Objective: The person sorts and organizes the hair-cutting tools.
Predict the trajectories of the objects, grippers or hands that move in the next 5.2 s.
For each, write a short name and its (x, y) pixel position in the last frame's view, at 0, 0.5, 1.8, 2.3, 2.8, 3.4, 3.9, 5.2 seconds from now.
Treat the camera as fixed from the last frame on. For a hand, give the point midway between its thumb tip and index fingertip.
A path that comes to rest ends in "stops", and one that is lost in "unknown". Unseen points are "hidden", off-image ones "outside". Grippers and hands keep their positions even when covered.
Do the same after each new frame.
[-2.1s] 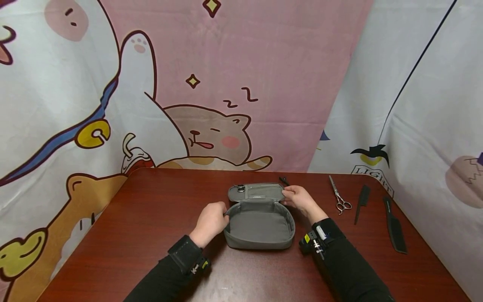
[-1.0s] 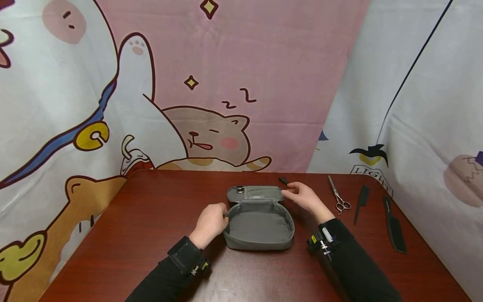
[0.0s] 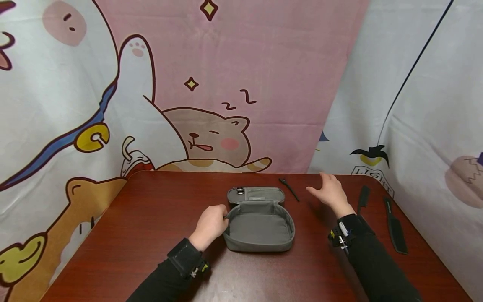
silver hair scissors: (337, 196) (337, 196) (336, 192) (335, 191) (336, 193) (336, 192) (335, 188) (317, 178)
right hand: (318, 182) (333, 185) (342, 199) (342, 201) (341, 203) (341, 200) (339, 192) (318, 178)

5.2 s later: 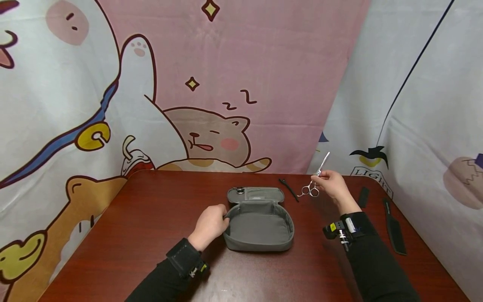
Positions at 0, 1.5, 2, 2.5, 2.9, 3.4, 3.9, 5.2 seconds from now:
silver hair scissors: (316, 178) (283, 180) (275, 183) (272, 184) (272, 185) (271, 186) (270, 186) (248, 185)
left hand: (229, 220) (250, 189) (254, 189) (256, 191) (255, 193) (255, 193) (254, 194) (232, 192)
right hand: (317, 178) (282, 180) (276, 182) (273, 184) (273, 185) (272, 185) (271, 185) (291, 184)

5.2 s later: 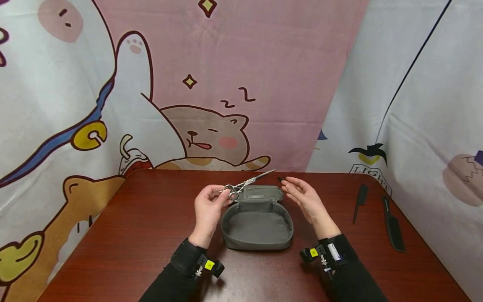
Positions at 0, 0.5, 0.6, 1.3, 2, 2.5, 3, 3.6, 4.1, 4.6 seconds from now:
silver hair scissors: (247, 184) (237, 187) (236, 188) (229, 193) (226, 197) (223, 197) (219, 197) stops
left hand: (231, 192) (220, 194) (219, 194) (213, 198) (209, 201) (207, 202) (203, 201) (199, 202) (200, 200) (203, 198)
right hand: (290, 182) (295, 185) (295, 185) (290, 188) (285, 192) (284, 193) (283, 189) (284, 184) stops

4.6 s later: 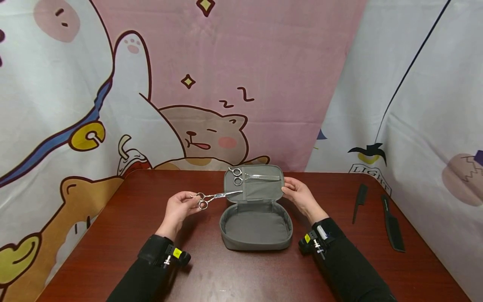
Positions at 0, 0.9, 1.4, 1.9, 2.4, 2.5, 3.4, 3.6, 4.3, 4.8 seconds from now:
silver hair scissors: (217, 196) (229, 194) (234, 194) (238, 194) (243, 194) (244, 194) (251, 194) stops
left hand: (202, 198) (214, 195) (219, 194) (222, 193) (227, 194) (227, 194) (235, 191) (235, 191) (232, 191) (230, 197)

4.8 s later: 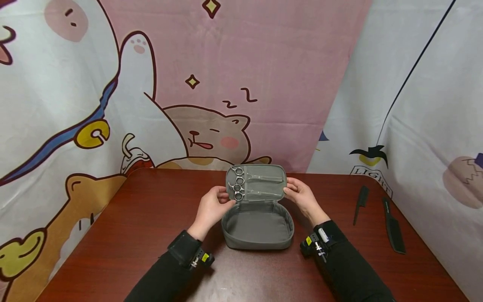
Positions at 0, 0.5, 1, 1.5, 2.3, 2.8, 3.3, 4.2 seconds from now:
left hand: (232, 196) (232, 207) (232, 215) (231, 221) stops

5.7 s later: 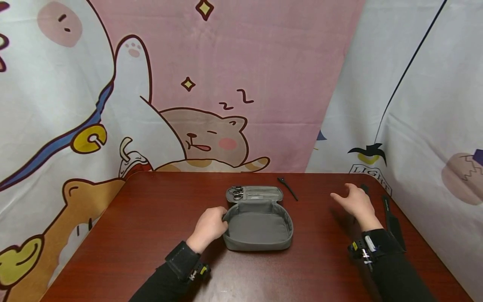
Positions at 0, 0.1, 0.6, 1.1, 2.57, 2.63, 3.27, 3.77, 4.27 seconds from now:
small black tail comb: (365, 189) (365, 189) (365, 189) (365, 189) (359, 196) (358, 196) (356, 197) stops
right hand: (343, 191) (347, 192) (360, 200) (362, 208) stops

